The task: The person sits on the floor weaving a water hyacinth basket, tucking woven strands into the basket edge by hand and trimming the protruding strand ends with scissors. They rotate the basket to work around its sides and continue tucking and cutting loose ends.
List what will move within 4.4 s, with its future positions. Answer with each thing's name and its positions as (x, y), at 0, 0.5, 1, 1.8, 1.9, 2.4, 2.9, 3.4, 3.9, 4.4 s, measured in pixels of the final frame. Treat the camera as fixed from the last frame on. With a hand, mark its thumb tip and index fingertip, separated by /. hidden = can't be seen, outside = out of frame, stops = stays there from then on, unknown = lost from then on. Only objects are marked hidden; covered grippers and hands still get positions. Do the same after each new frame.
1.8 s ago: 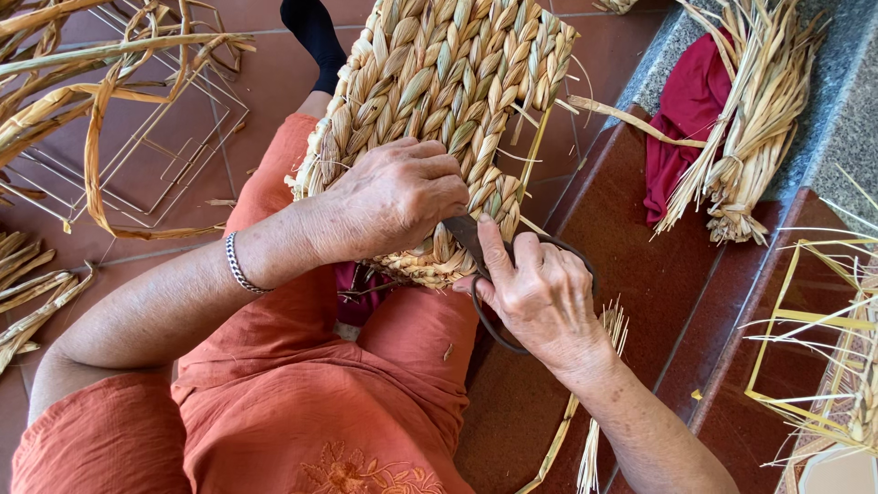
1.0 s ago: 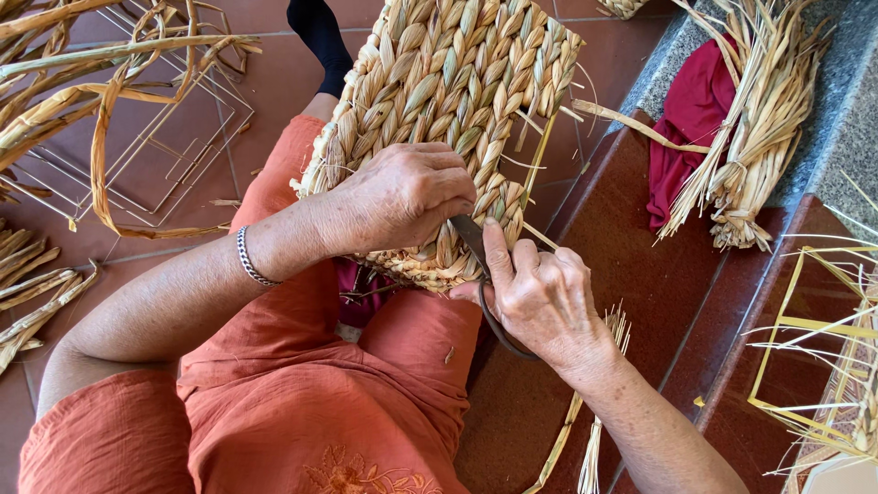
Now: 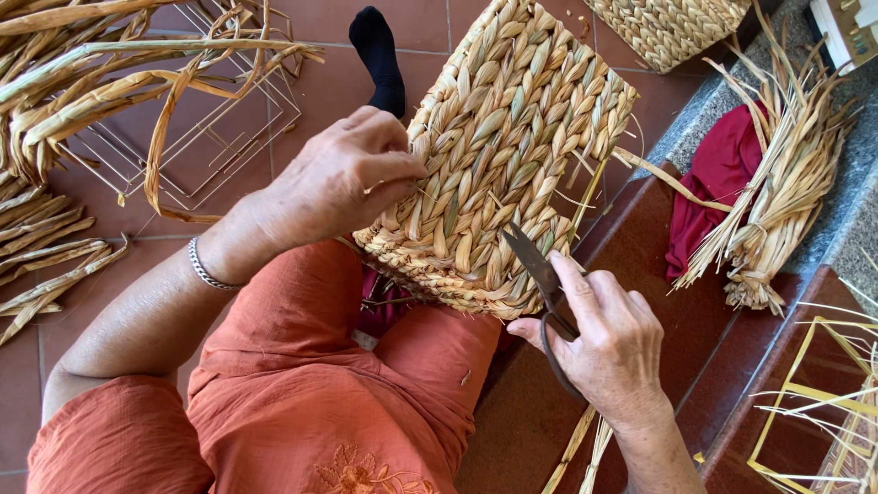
woven water hyacinth basket: (497, 158) (481, 146) (480, 144) (454, 148) (454, 145) (462, 137) (464, 137) (455, 137) (464, 149) (463, 147)
black metal scissors: (551, 291) (498, 257) (497, 255) (497, 275) (477, 277) (444, 247) (438, 246) (438, 250) (410, 304) (399, 270)
left hand: (413, 188)/(418, 173) (404, 171)/(395, 164) (452, 185)/(445, 177) (390, 249)/(374, 198) (392, 232)/(378, 199) (385, 192)/(377, 185) (385, 196)/(377, 191) (361, 185)/(354, 179) (382, 218)/(377, 205) (382, 223)/(367, 219)
right hand: (508, 331)/(558, 253) (467, 298)/(501, 220) (467, 279)/(499, 215) (480, 309)/(481, 244) (492, 295)/(462, 261) (487, 217)/(413, 253) (476, 223)/(409, 254) (477, 230)/(409, 258) (439, 299)/(387, 299) (405, 273)/(379, 268)

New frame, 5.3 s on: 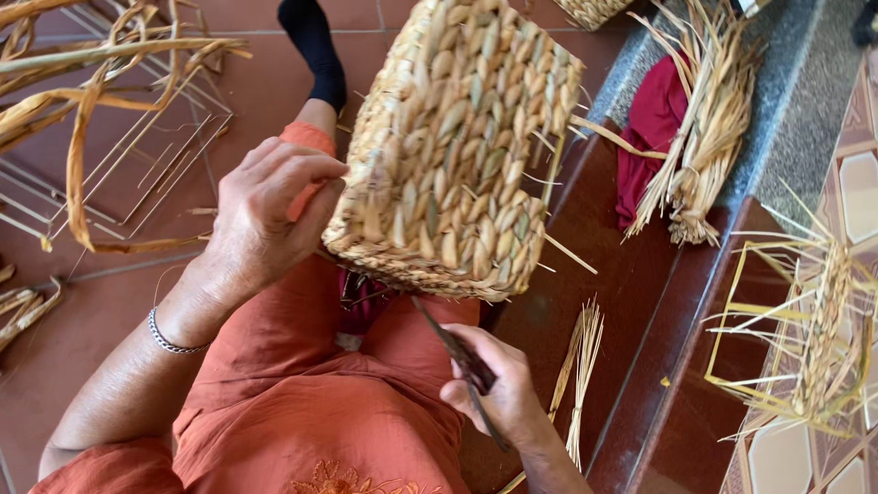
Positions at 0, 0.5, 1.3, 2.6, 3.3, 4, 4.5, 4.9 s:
woven water hyacinth basket: (456, 144) (476, 151) (477, 145) (482, 149) (483, 147) (490, 145) stops
black metal scissors: (466, 360) (587, 286) (605, 269) (520, 305) (531, 288) (528, 277) (506, 255) (498, 242)
left hand: (339, 185)/(337, 170) (497, 141)/(506, 142) (481, 172)/(491, 165) (518, 273)/(535, 257) (518, 274)/(536, 256) (517, 277)/(535, 256) (509, 278)/(530, 256) (512, 275)/(529, 251)
right hand: (444, 389)/(450, 328) (584, 277)/(565, 265) (592, 245)/(587, 243) (522, 309)/(498, 302) (538, 289)/(511, 280) (517, 265)/(532, 253) (491, 244)/(518, 228) (492, 228)/(511, 221)

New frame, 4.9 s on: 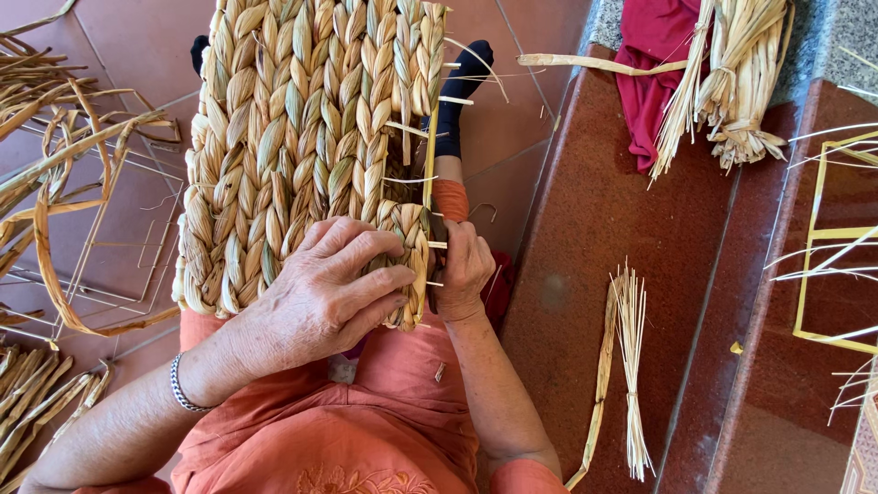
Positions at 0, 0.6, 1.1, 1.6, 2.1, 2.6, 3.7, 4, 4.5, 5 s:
woven water hyacinth basket: (316, 158) (315, 156) (324, 148) (324, 147) (331, 149) (331, 149) (303, 136) (323, 140) (351, 186) (354, 204)
black metal scissors: (438, 247) (495, 222) (466, 159) (466, 145) (467, 147) (469, 145) (475, 116) (467, 181) (490, 258) (452, 329)
left hand: (403, 303)/(412, 272) (392, 306)/(410, 273) (302, 247)/(299, 215) (311, 252)/(308, 220) (316, 254)/(313, 226) (319, 252)/(316, 227) (228, 199)/(176, 105) (269, 243)/(191, 161) (286, 280)/(241, 229) (287, 281)/(251, 233)
right hand: (427, 233)/(446, 220) (479, 218)/(467, 212) (449, 165)/(468, 144) (450, 145)/(476, 134) (451, 147)/(479, 142) (453, 137)/(481, 150) (440, 118)/(442, 114) (438, 173)/(446, 175) (463, 250)/(475, 234) (458, 325)/(434, 323)

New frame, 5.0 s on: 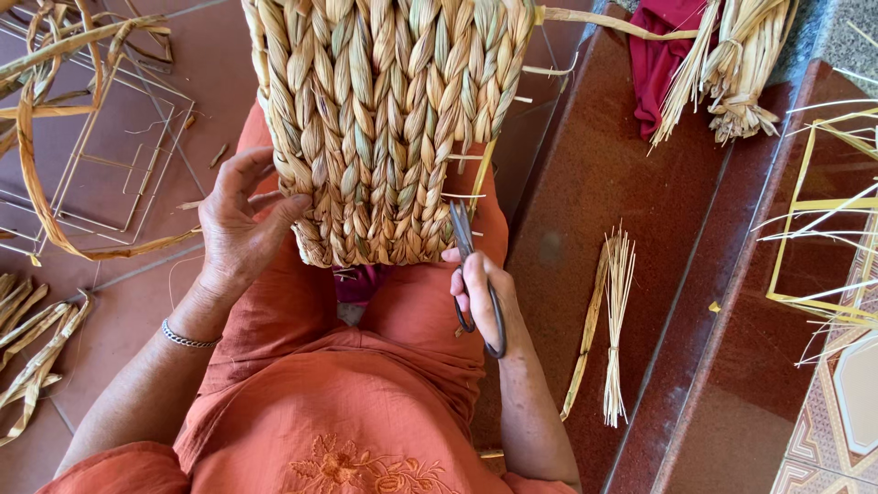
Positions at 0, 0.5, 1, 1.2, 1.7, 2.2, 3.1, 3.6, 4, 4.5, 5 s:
woven water hyacinth basket: (384, 121) (387, 120) (386, 115) (386, 112) (386, 112) (389, 110) (399, 75) (401, 74) (406, 68) (403, 65) (398, 61)
black metal scissors: (468, 261) (464, 247) (465, 230) (466, 218) (473, 206) (469, 204) (398, 243) (405, 240) (417, 222) (399, 219) (406, 210)
left hand: (310, 195)/(276, 139) (314, 196)/(281, 140) (314, 190)/(281, 135) (315, 190)/(283, 136) (315, 190)/(283, 135) (315, 186)/(282, 131) (351, 170)/(368, 139) (360, 168)/(356, 151) (363, 187)/(368, 156) (354, 204)/(364, 171) (335, 186)/(274, 123)
right hand: (476, 255)/(448, 257) (467, 239)/(447, 252) (469, 235)/(444, 238) (467, 217)/(444, 224) (473, 206)/(450, 217) (470, 204)/(447, 217) (414, 230)/(375, 258) (406, 242)/(387, 240) (397, 248)/(416, 192) (380, 225)/(394, 185) (391, 210)/(405, 187)

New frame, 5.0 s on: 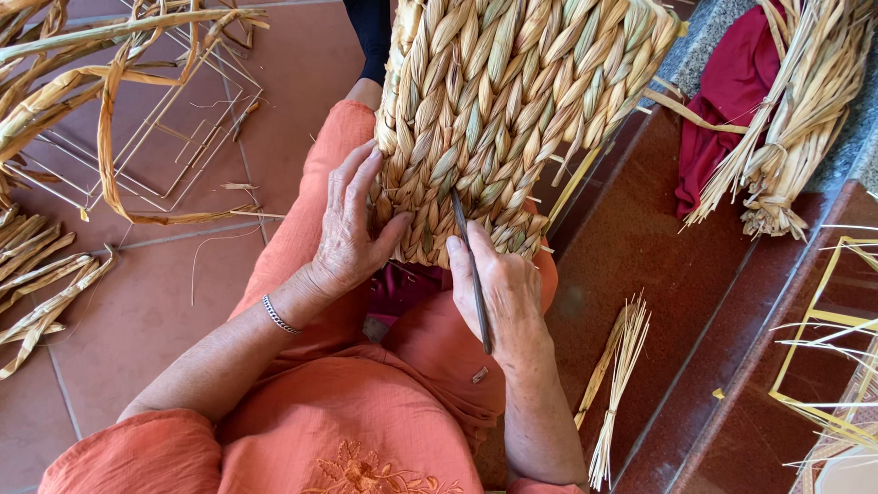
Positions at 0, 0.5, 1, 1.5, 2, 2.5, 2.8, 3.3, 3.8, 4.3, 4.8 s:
black metal scissors: (468, 250) (468, 242) (469, 251) (422, 259) (414, 251) (420, 301) (499, 279) (607, 230) (614, 216) (599, 199) (599, 188)
left hand: (406, 213)/(375, 149) (406, 210)/(375, 141) (380, 197)/(372, 166) (387, 197)/(385, 190) (388, 199)/(384, 193) (329, 148)/(312, 127) (404, 201)/(381, 132) (499, 210)/(502, 200) (561, 194)/(551, 195) (552, 197)/(547, 202) (547, 187)/(546, 193)
right hand: (455, 248)/(470, 227) (461, 245)/(461, 222) (458, 261)/(475, 231) (437, 269)/(403, 246) (418, 254)/(393, 255) (411, 342)/(399, 280) (507, 297)/(473, 255) (623, 249)/(582, 204) (640, 231)/(575, 206) (655, 199)/(560, 203) (666, 184)/(559, 189)

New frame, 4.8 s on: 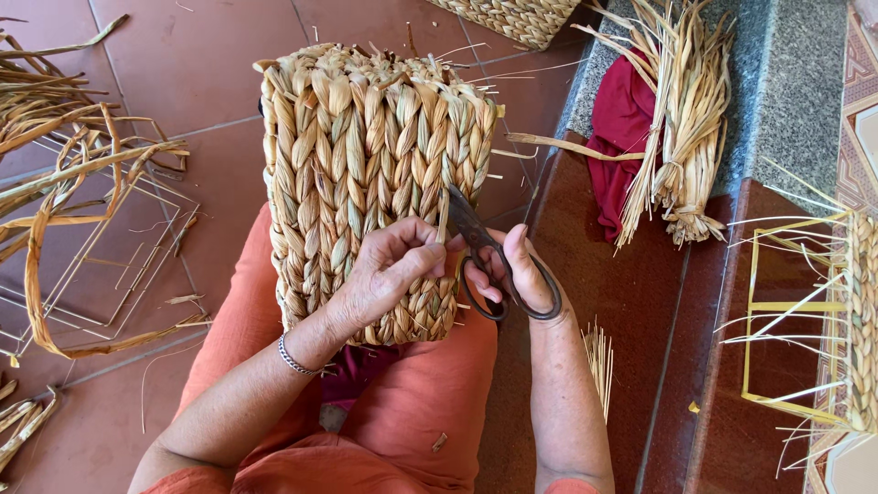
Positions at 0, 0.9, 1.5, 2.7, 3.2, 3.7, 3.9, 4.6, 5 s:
woven water hyacinth basket: (373, 192) (374, 191) (371, 192) (373, 201) (368, 201) (375, 206) (362, 221) (313, 242) (324, 180)
black metal scissors: (480, 240) (472, 235) (525, 216) (521, 224) (509, 284) (482, 299) (464, 338) (413, 385) (416, 349)
left hand: (434, 249)/(437, 254) (435, 265)/(433, 269) (396, 297)/(394, 282) (425, 215)/(436, 186) (311, 175)/(267, 103) (322, 200)/(251, 115) (236, 195)/(242, 139) (270, 168)/(282, 159) (268, 154)/(264, 112)
right hand: (527, 228)/(454, 247) (500, 223)/(453, 260) (501, 201)/(501, 195) (506, 212)/(490, 224) (490, 285)/(483, 284) (446, 302)/(465, 286) (432, 334)/(451, 321) (414, 379)/(416, 369) (414, 335)/(416, 324)

